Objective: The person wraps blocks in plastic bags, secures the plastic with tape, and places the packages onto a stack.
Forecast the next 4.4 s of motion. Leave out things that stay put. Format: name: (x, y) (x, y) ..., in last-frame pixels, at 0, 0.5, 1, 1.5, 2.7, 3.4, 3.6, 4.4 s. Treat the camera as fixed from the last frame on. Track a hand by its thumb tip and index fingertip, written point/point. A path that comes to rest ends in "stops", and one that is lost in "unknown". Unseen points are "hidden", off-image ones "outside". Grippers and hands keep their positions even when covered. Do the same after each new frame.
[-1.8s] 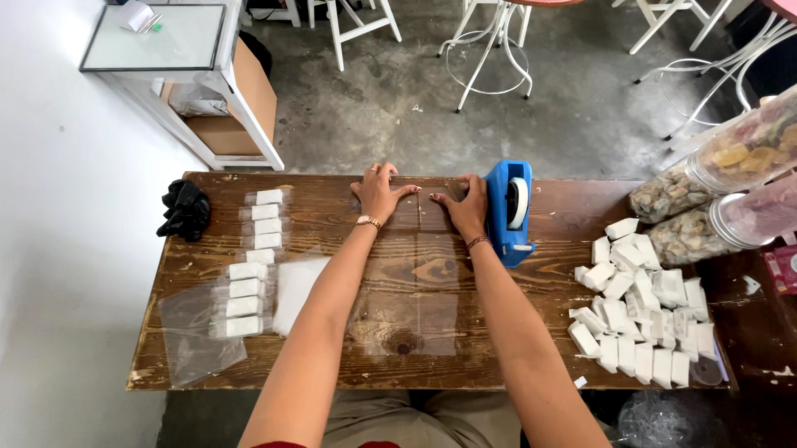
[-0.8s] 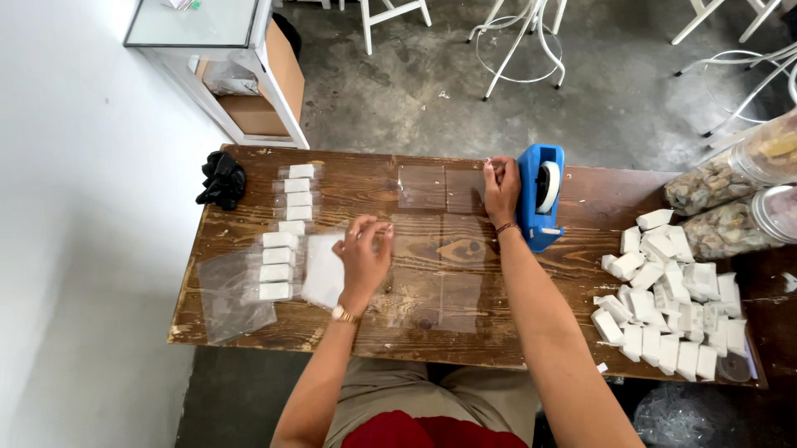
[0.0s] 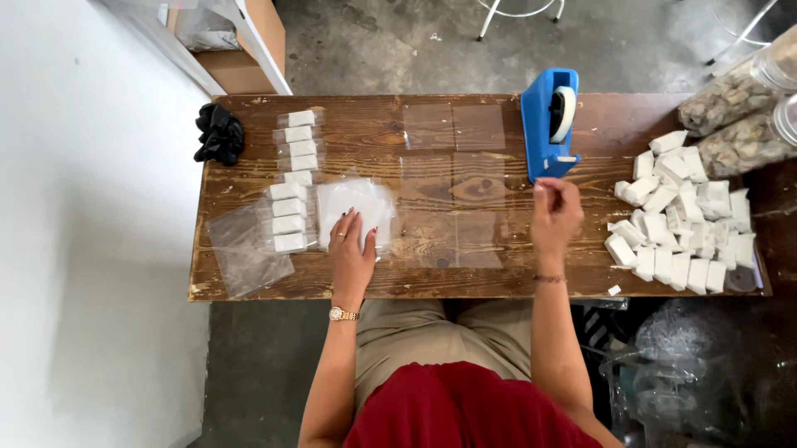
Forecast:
white wrapped block: (620, 250) (622, 247) (529, 234) (440, 237) stops
white wrapped block: (626, 233) (626, 233) (626, 233) (626, 233) (481, 243) stops
white wrapped block: hidden hidden hidden (647, 221) (647, 221) (650, 224) (633, 213) (480, 179)
left hand: (373, 233)/(361, 216) (440, 266)/(443, 252) (436, 265)/(436, 251) (439, 263)/(426, 238) (430, 261)/(426, 246) (433, 260)/(429, 245) stops
right hand: (535, 184)/(538, 181) (611, 259)/(634, 256) (534, 243)/(551, 230) (453, 248)/(455, 219) (483, 235)/(483, 227) (640, 236)/(658, 226) (618, 224)/(645, 217) (506, 194)/(512, 169)

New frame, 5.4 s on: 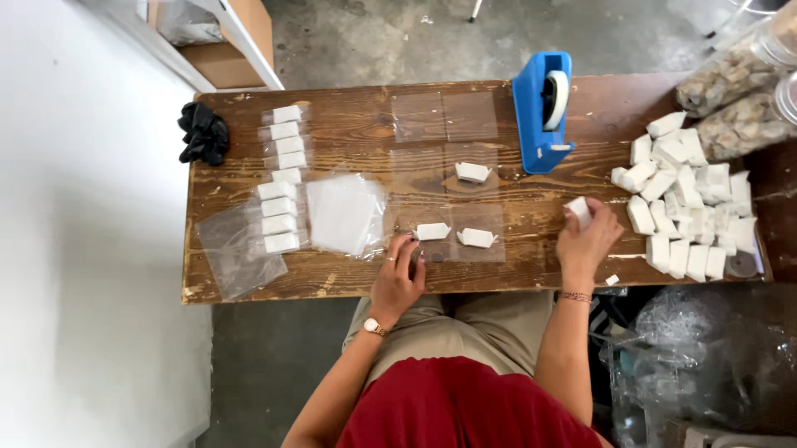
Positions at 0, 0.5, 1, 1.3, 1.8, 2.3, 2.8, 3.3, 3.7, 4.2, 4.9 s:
white wrapped block: (578, 212) (415, 178) (424, 174) stops
white wrapped block: hidden hidden hidden hidden (720, 177) (516, 144) (464, 112) (472, 110) stops
white wrapped block: hidden hidden hidden hidden hidden hidden hidden hidden (692, 181) (559, 114) (421, 114)
right hand: (571, 216)/(592, 207) (412, 184)/(409, 167) (528, 182)/(528, 174) (674, 215)/(687, 205) (707, 181)/(739, 174) (524, 153)/(532, 146) (473, 119)/(470, 105) (577, 155)/(563, 152) (680, 187)/(704, 179) (566, 112)/(575, 104) (486, 121)/(486, 98)

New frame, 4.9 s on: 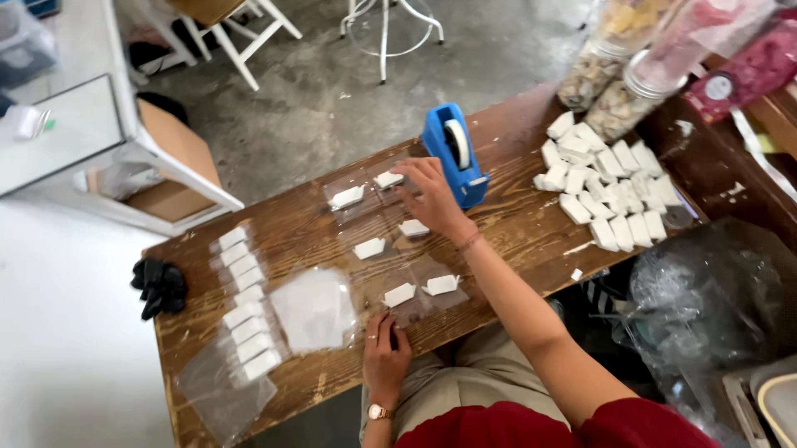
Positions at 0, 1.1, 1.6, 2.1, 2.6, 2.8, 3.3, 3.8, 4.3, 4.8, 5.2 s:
white wrapped block: hidden hidden (619, 154) (456, 274) (419, 310) (408, 307) (425, 306) (443, 303) (466, 293) (497, 236) (499, 251)
clear plastic sheet: hidden hidden hidden (318, 310) (329, 318) (351, 311) (394, 321) (410, 330) (428, 295) (484, 260) (484, 265)
clear plastic sheet: hidden hidden hidden hidden hidden hidden hidden (398, 339) (381, 318) (369, 333) (399, 326)
left hand: (396, 328)/(396, 318) (402, 328)/(400, 319) (359, 329)/(363, 320) (330, 320)/(320, 313) (310, 324)/(318, 323) (331, 323)/(352, 323) (404, 308)/(396, 299) (394, 305)/(394, 302) (355, 289)/(367, 292) (329, 299)/(351, 283) (333, 297)/(390, 265)
right hand: (400, 188)/(391, 172) (606, 170)/(620, 160) (609, 169)/(619, 156) (458, 280)/(462, 252) (395, 318)/(400, 314) (379, 319)/(397, 311) (407, 324)/(414, 310) (408, 310)/(407, 307) (432, 282)/(434, 286) (480, 244)/(481, 236) (482, 248)/(490, 212)

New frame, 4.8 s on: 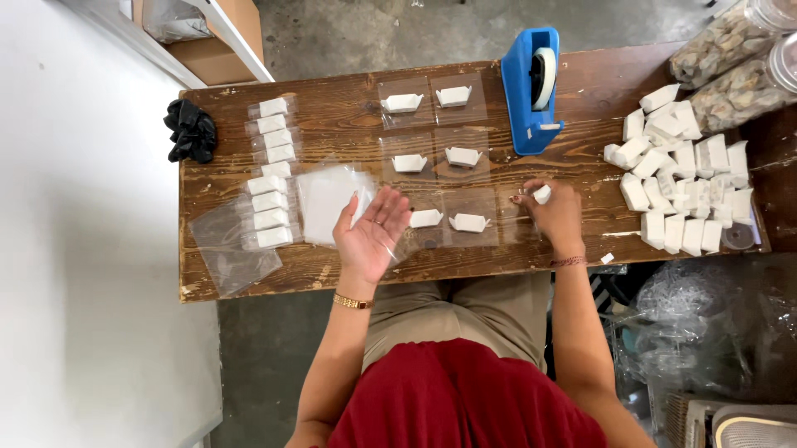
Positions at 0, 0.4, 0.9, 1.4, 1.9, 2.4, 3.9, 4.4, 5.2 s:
white wrapped block: (425, 218) (425, 218) (425, 218) (425, 218) (425, 218) (425, 218) (425, 218) (425, 218) (425, 240)
white wrapped block: (542, 194) (541, 207) (520, 209) (531, 212) stops
clear plastic sheet: (423, 229) (423, 229) (423, 229) (423, 229) (423, 229) (423, 229) (423, 229) (423, 229) (425, 247)
clear plastic sheet: (385, 243) (417, 245) (422, 247) (417, 248) (355, 146) (435, 201) (341, 128) stops
left hand: (356, 197)/(383, 189) (363, 195)/(428, 183) (374, 199)/(434, 191) (368, 202)/(426, 190) (357, 150)/(347, 128) (430, 202)/(434, 182) (369, 169)/(347, 154) (370, 176)/(358, 165) (420, 254)/(424, 228)
right hand: (520, 197)/(525, 188) (525, 198)/(549, 164) (525, 231)/(517, 200) (530, 225)/(535, 206) (531, 230)/(544, 196) (663, 215)/(698, 212) (351, 127)/(352, 116) (418, 138)/(411, 122) (440, 280)/(438, 257)

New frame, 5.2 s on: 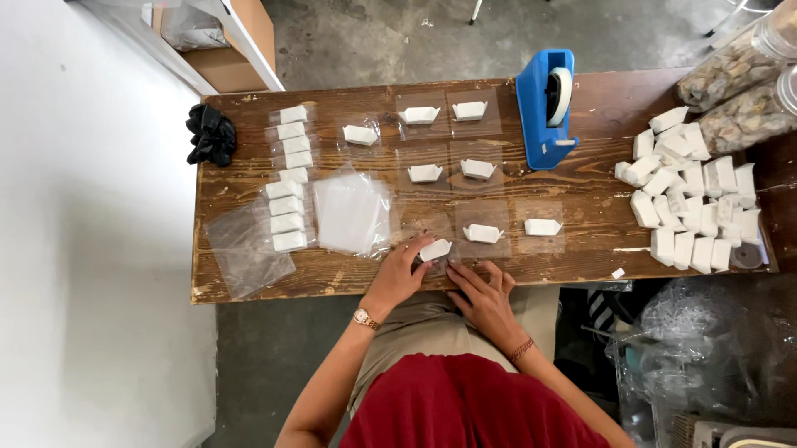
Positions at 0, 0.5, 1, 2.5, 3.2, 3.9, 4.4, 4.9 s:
left hand: (430, 264)/(436, 238) (425, 278)/(432, 255) (429, 284)/(421, 257) (433, 288)/(420, 262) (426, 271)/(424, 265) (429, 258)/(420, 240) (424, 254)/(426, 250) (423, 255)/(424, 250)
right hand: (449, 291)/(448, 267) (454, 285)/(445, 283) (449, 288)/(445, 287) (449, 274)/(451, 276) (443, 262)/(442, 263) (441, 251)/(447, 254) (447, 248)/(449, 248) (433, 262)/(431, 252)

